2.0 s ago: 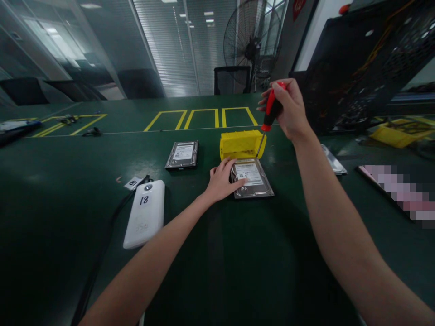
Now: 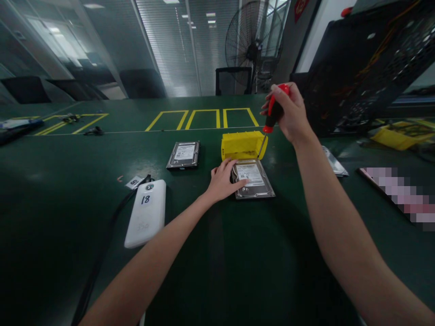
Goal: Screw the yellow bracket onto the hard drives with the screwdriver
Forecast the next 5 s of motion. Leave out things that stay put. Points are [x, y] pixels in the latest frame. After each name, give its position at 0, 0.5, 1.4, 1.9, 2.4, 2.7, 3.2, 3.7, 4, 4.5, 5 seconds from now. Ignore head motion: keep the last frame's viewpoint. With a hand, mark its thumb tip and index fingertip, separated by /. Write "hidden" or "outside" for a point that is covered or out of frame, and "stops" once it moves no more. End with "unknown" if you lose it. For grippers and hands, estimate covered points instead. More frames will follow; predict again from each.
left hand: [215, 181]/[205, 162] [215, 181]/[206, 161] [215, 181]/[205, 162] [215, 182]/[205, 162] [207, 173]/[200, 159] [207, 174]/[200, 160] [207, 173]/[203, 160] [210, 176]/[205, 161] [211, 178]/[203, 160] [210, 178]/[203, 160] [211, 178]/[199, 155]
right hand: [242, 91]/[244, 94] [252, 83]/[242, 94] [240, 92]/[242, 97] [247, 89]/[250, 96] [247, 89]/[247, 97] [245, 90]/[247, 97] [245, 90]/[246, 98] [255, 84]/[242, 90] [246, 89]/[242, 94] [242, 90]/[242, 88] [247, 87]/[241, 92]

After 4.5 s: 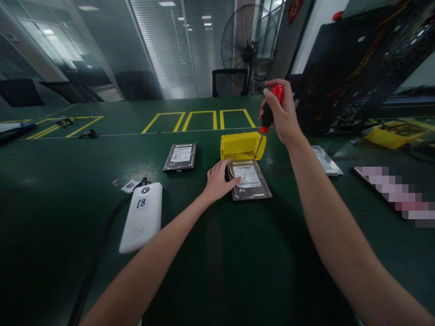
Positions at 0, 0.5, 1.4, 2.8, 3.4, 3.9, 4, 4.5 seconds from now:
right hand: [236, 93]/[236, 90] [241, 90]/[236, 94] [241, 89]/[233, 93] [241, 91]/[242, 94] [241, 92]/[239, 93] [243, 90]/[239, 91] [245, 88]/[236, 92] [236, 95]/[239, 97]

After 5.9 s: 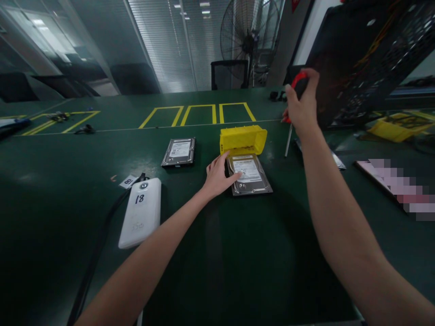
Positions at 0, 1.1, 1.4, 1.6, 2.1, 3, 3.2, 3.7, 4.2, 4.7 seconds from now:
red and black screwdriver: [294, 110] [288, 148] [287, 156] stops

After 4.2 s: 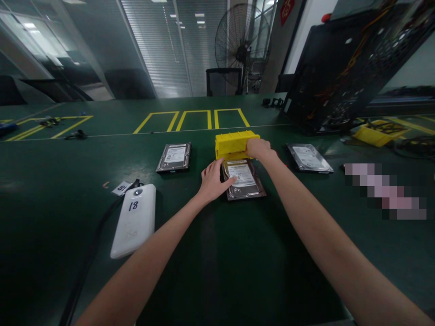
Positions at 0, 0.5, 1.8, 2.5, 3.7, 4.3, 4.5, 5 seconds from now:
right hand: [215, 151]/[216, 147] [213, 153]/[213, 148] [210, 158]/[208, 157] [201, 160]/[200, 161] [197, 177]/[195, 174] stops

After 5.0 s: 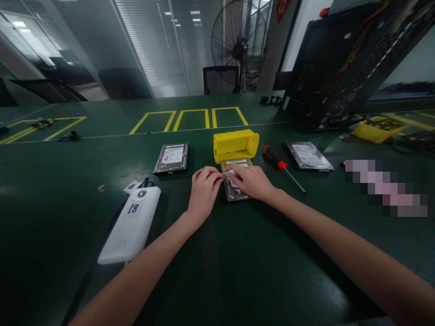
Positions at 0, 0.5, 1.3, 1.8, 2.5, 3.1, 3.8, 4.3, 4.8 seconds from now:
right hand: [196, 177]/[194, 173] [197, 177]/[194, 173] [197, 177]/[194, 173] [197, 177]/[194, 173] [197, 176]/[194, 173] [197, 180]/[193, 180] [196, 181]/[196, 183] stops

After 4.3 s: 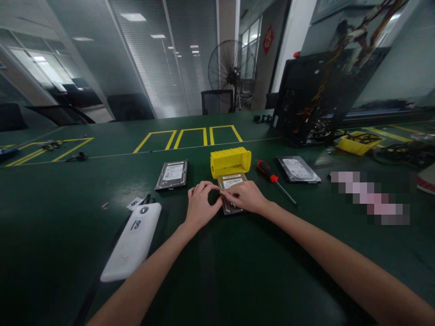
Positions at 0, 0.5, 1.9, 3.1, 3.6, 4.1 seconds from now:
red and black screwdriver: [270, 174] [270, 174] [270, 174] hidden [219, 147] [218, 150]

